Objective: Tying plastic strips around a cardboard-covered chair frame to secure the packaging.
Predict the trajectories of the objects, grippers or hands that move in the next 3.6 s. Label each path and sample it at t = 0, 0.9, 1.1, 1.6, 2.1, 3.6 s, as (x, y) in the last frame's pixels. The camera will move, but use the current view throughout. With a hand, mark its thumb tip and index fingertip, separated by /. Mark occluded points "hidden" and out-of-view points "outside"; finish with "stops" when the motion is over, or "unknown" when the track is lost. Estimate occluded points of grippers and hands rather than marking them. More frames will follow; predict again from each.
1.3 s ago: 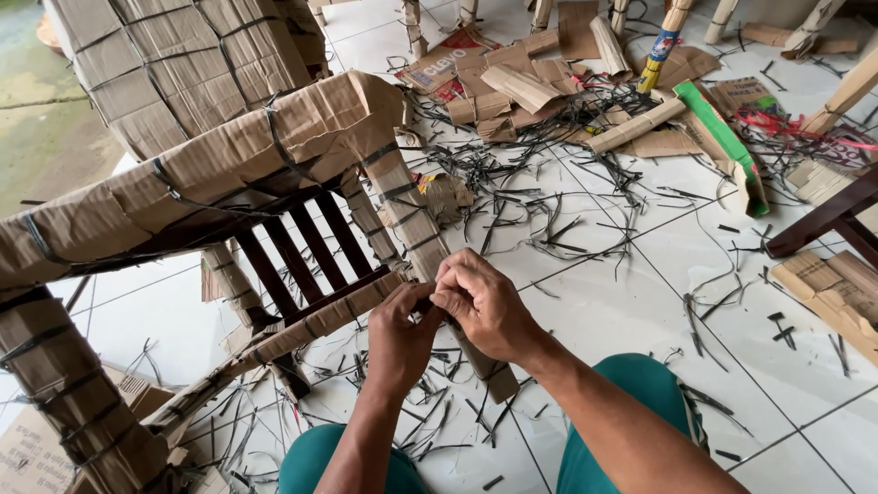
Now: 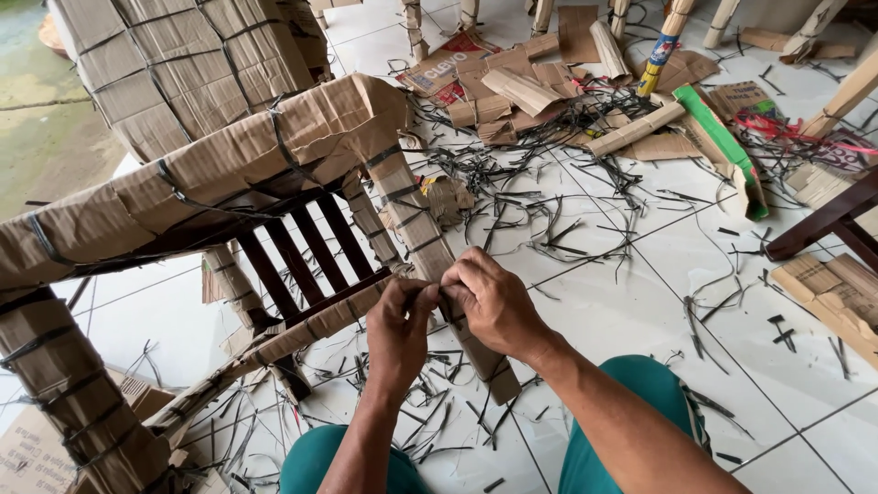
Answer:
black plastic tying strip: (442, 298) (429, 285) (428, 286) (431, 295) stops
left hand: (431, 288)/(430, 289) (433, 306)/(406, 273) (436, 308)/(408, 275) (424, 302)/(402, 276) (428, 302)/(425, 296) (421, 319)/(423, 319)
right hand: (449, 285)/(447, 290) (441, 286)/(435, 280) (440, 287)/(429, 284) (441, 296)/(435, 296) (442, 299)/(446, 305) (467, 278)/(451, 275)

